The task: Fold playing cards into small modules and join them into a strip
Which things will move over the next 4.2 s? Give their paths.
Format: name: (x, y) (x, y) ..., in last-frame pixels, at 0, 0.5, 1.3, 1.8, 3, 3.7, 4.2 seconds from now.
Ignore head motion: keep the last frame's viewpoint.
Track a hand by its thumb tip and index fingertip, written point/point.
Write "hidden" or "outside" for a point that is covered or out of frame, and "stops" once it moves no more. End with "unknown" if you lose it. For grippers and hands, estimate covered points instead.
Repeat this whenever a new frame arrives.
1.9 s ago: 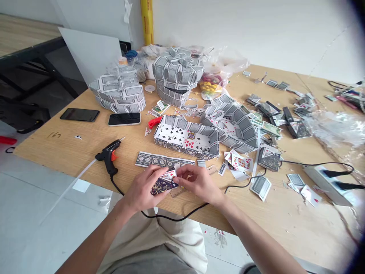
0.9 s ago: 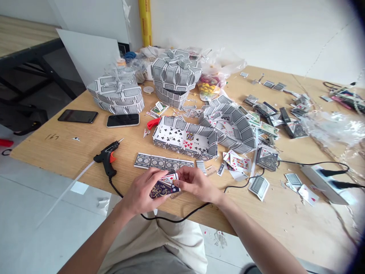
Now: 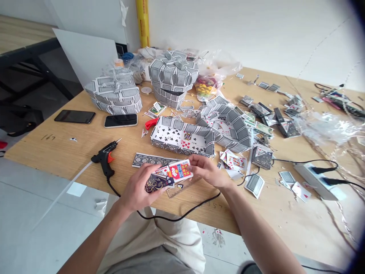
dark patterned playing card box: (157, 182) (148, 176) (141, 160) (140, 151) (147, 164) (123, 133) (181, 108)
deck of cards with a red advertising card: (180, 171) (180, 165) (175, 167) (176, 169) (176, 166) (179, 160) (177, 162)
left hand: (164, 184)/(162, 166) (155, 180)/(152, 162) (146, 166)/(139, 145) (143, 156)/(146, 141) (158, 167)/(153, 161) (135, 134)/(131, 125) (183, 114)/(180, 103)
right hand: (186, 169)/(187, 168) (188, 164)/(185, 164) (183, 165)/(179, 165) (185, 165)/(180, 167) (187, 164)/(183, 163) (189, 158)/(186, 159) (187, 159)/(184, 161)

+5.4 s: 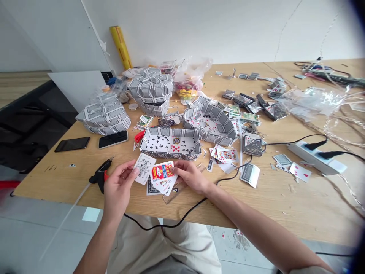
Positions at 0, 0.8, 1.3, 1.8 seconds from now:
black-backed joker playing card: (144, 168) (165, 183) hidden hidden
left hand: (137, 168)/(134, 161) (159, 180)/(159, 170) (162, 182)/(165, 177) (160, 183)/(161, 177)
right hand: (168, 169)/(169, 170) (168, 172)/(165, 169) (162, 175)/(162, 170) (162, 177)/(165, 163)

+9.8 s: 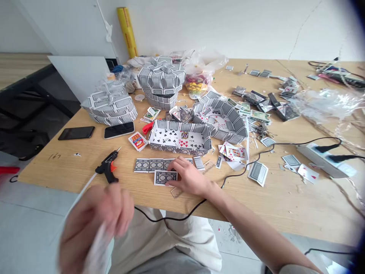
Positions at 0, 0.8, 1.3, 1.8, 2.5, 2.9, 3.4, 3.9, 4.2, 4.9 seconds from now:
black-backed playing card: (166, 178) (167, 176) (166, 176) (171, 166) (170, 172) (173, 171) (173, 167) (171, 162) (169, 159) (163, 170)
black-backed joker playing card: hidden hidden hidden (146, 239) (161, 177) (163, 176) (164, 172) (160, 166) (155, 169) (158, 163)
right hand: (166, 184)/(168, 172) (168, 180)/(169, 172) (168, 180)/(169, 172) (170, 169)/(170, 167) (172, 183)/(168, 163) (169, 176)/(167, 161) (169, 172)/(171, 161) (173, 166)/(175, 162) (176, 162)/(177, 161) (167, 172)/(168, 162)

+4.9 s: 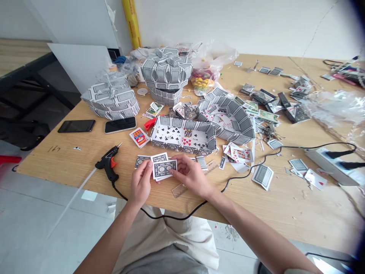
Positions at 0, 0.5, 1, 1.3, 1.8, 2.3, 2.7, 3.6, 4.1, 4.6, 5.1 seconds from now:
black-backed playing card: (165, 169) (167, 170) (167, 170) (166, 170) (167, 170) (167, 171) (167, 171) (168, 174) (168, 175) (168, 177) (168, 178)
black-backed joker playing card: (160, 161) (165, 169) (167, 170) (167, 170) (167, 171) (168, 172) (168, 172) (169, 175) (168, 176) (168, 179) (168, 181)
left hand: (154, 162)/(158, 166) (164, 167)/(164, 168) (163, 167)/(162, 163) (162, 166)/(162, 166) (162, 167)/(163, 168) (163, 166)/(163, 169) (162, 167)/(163, 168) (163, 169)/(164, 171) (163, 169)/(162, 166) (162, 170)/(162, 166) (160, 171)/(164, 176)
right hand: (169, 171)/(171, 161) (170, 169)/(170, 162) (171, 169)/(173, 163) (171, 168)/(173, 162) (172, 166)/(173, 163) (172, 166)/(173, 163) (172, 166)/(173, 163) (172, 168)/(172, 164) (171, 169)/(171, 167) (170, 170)/(168, 167) (170, 170)/(169, 172)

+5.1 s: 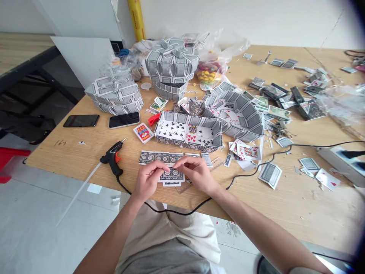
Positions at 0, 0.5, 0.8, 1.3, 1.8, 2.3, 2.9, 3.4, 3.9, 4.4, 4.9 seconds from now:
black-backed playing card: (172, 174) (172, 172) (172, 173) (172, 173) (173, 173) (172, 175) (174, 176) (169, 176) (172, 171) (172, 170) (173, 165)
black-backed joker playing card: (172, 177) (172, 174) (172, 175) (172, 175) (172, 173) (171, 175) (173, 177) (166, 180) (168, 176) (167, 176) (169, 172)
left hand: (164, 167)/(168, 172) (167, 164)/(166, 164) (167, 164)/(166, 167) (168, 165)/(167, 169) (170, 166)/(169, 166) (167, 166)/(167, 170) (169, 164)/(168, 167) (162, 161)/(163, 162) (162, 162)/(164, 165) (162, 161)/(163, 164) (164, 164)/(166, 162)
right hand: (174, 166)/(173, 168) (177, 165)/(173, 168) (177, 167)/(172, 168) (173, 165)/(172, 165) (174, 163)/(174, 164) (173, 165)/(174, 167) (172, 166)/(174, 169) (169, 173)/(172, 174) (171, 168)/(176, 169) (171, 168)/(175, 169) (176, 162)/(178, 164)

